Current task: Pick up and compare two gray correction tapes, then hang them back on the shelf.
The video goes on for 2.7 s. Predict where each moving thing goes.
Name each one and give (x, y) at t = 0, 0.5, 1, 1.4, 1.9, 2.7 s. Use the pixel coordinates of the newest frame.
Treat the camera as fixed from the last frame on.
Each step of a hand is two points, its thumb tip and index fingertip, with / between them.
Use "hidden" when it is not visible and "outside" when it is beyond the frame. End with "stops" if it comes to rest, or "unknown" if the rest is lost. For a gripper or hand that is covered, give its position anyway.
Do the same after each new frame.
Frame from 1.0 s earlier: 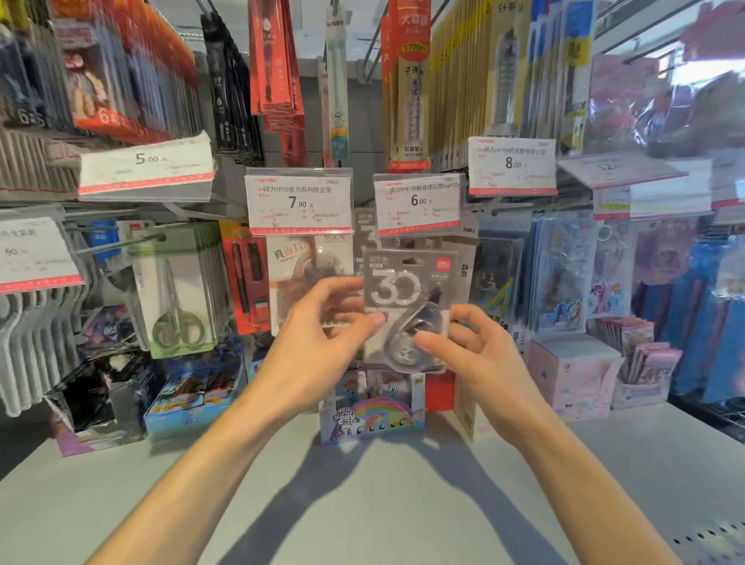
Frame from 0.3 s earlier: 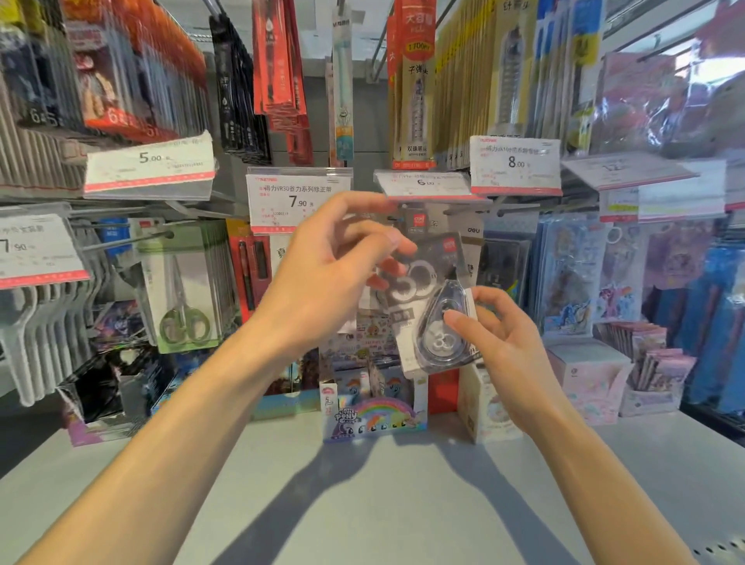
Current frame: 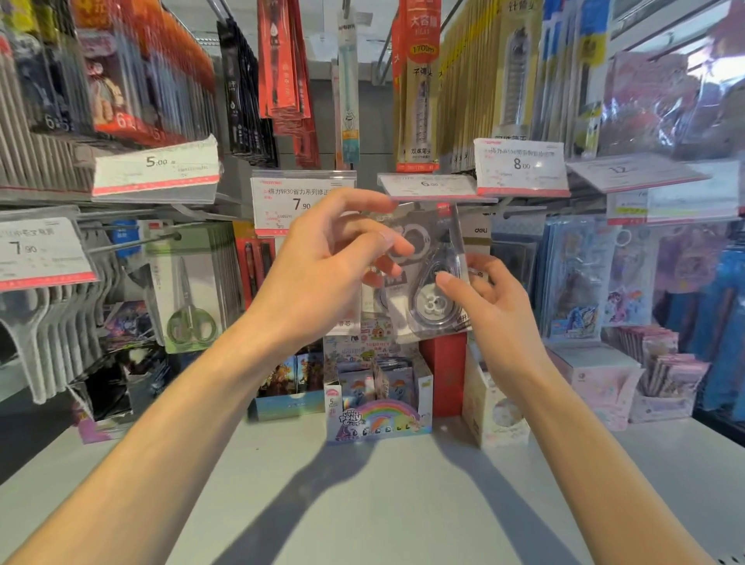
gray correction tape pack: (424, 275) (412, 269) (397, 269) (401, 268) (404, 268) (398, 264)
6.00 price tag in clear hinged holder: (430, 186) (428, 194) (424, 207) stops
left hand: (380, 236)/(392, 209) (385, 246)/(395, 220) (311, 275)/(275, 247) (329, 278)/(288, 249) (326, 284)/(292, 251) (336, 275)/(292, 247)
right hand: (437, 274)/(450, 254) (423, 277)/(436, 264) (386, 287)/(417, 260) (393, 291)/(419, 262) (391, 284)/(418, 260) (397, 282)/(407, 268)

